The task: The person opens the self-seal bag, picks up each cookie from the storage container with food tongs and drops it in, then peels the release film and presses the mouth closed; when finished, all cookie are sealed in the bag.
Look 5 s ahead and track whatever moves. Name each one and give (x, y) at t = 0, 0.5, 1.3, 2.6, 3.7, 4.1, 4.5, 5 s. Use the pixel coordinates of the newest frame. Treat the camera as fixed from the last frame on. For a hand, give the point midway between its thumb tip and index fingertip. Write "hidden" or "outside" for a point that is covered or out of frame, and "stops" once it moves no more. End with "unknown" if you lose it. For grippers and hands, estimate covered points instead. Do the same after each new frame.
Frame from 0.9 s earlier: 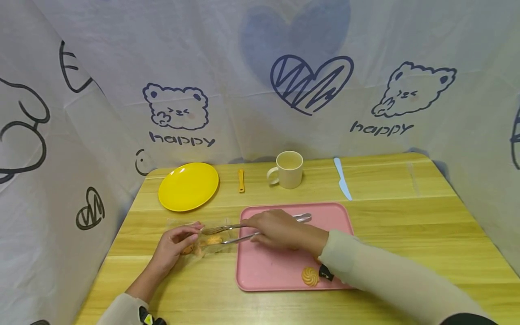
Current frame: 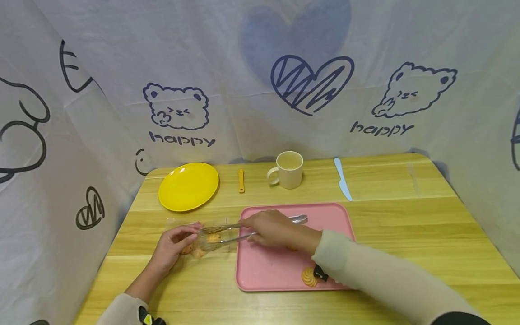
metal food tongs: (250, 229) (244, 232) (259, 232) (336, 243) (340, 241) (339, 240) (328, 236) (294, 227)
round ring swirl cookie: (294, 245) (294, 245) (294, 245) (294, 245) (294, 241) (293, 239) (283, 237) (253, 232)
right hand: (241, 228) (235, 230) (252, 229) (317, 239) (321, 237) (321, 236) (311, 232) (281, 225)

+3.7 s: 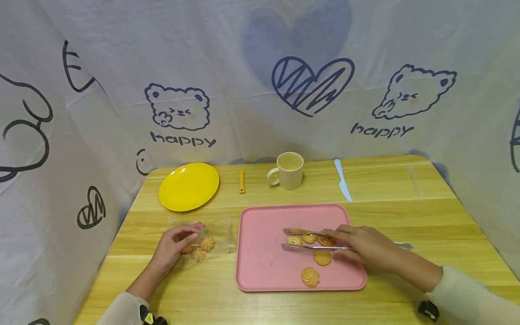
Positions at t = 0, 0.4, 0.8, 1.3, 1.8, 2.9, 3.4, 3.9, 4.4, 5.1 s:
metal food tongs: (340, 242) (339, 241) (328, 236) (294, 228) (268, 225) (251, 230) (246, 232) (246, 233) (273, 231) (326, 234)
round ring swirl cookie: (294, 241) (293, 239) (284, 237) (253, 232) (230, 232) (213, 239) (216, 240) (221, 246) stops
right hand: (321, 238) (321, 236) (311, 233) (282, 225) (258, 224) (240, 229) (235, 231) (237, 232) (261, 231) (309, 231)

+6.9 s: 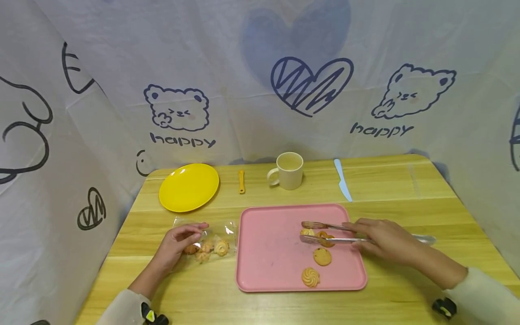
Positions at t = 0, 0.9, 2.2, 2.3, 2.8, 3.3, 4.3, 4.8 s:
metal food tongs: (359, 236) (300, 224) (254, 226) (254, 226) (249, 230) (256, 230) (310, 231) (348, 237)
pale swirl cookie: (307, 233) (254, 233) (215, 238) (213, 238) (208, 237) stops
right hand: (339, 231) (287, 224) (244, 226) (243, 226) (240, 227) (246, 229) (296, 227) (330, 233)

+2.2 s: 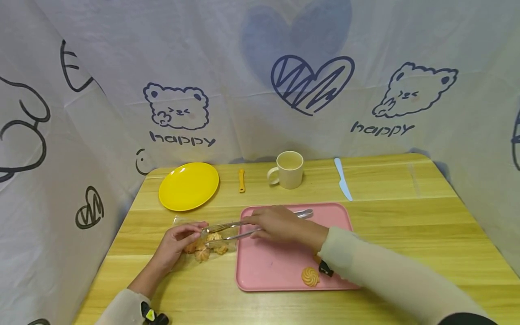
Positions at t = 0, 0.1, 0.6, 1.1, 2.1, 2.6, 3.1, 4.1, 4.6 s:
metal food tongs: (254, 226) (253, 226) (249, 229) (256, 229) (310, 230) (349, 237) (374, 244) (380, 249) (379, 248)
right hand: (244, 225) (243, 225) (240, 227) (245, 228) (296, 226) (330, 233) (352, 237) (357, 241) (357, 240)

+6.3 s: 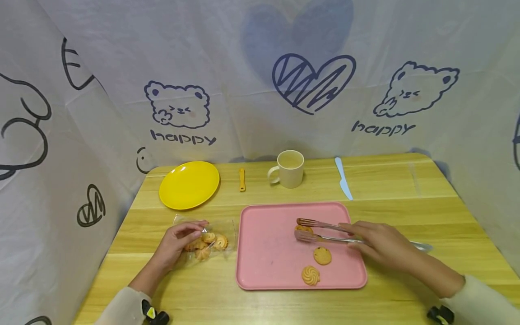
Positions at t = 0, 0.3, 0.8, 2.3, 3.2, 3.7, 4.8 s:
metal food tongs: (356, 237) (329, 230) (286, 227) (257, 227) (250, 228) (255, 227) (292, 231)
brown pretzel-shaped cookie: (304, 231) (280, 230) (241, 232) (218, 231) (210, 230) (216, 231) (217, 235)
right hand: (336, 231) (312, 226) (273, 226) (247, 226) (240, 225) (245, 225) (278, 227)

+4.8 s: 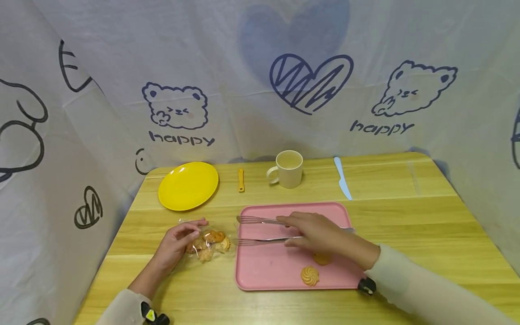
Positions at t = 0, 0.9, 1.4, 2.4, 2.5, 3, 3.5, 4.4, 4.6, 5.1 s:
metal food tongs: (291, 231) (368, 249) (381, 257) (376, 255) (376, 255) (365, 248) (323, 233) (270, 224) (264, 226) (252, 230)
round chocolate chip cookie: (323, 258) (323, 258) (323, 258) (322, 254) (322, 254) (311, 249) (277, 239) (230, 235) (223, 236) (212, 238)
right hand: (277, 228) (347, 245) (359, 250) (354, 249) (354, 249) (343, 242) (309, 228) (259, 223) (254, 225) (243, 228)

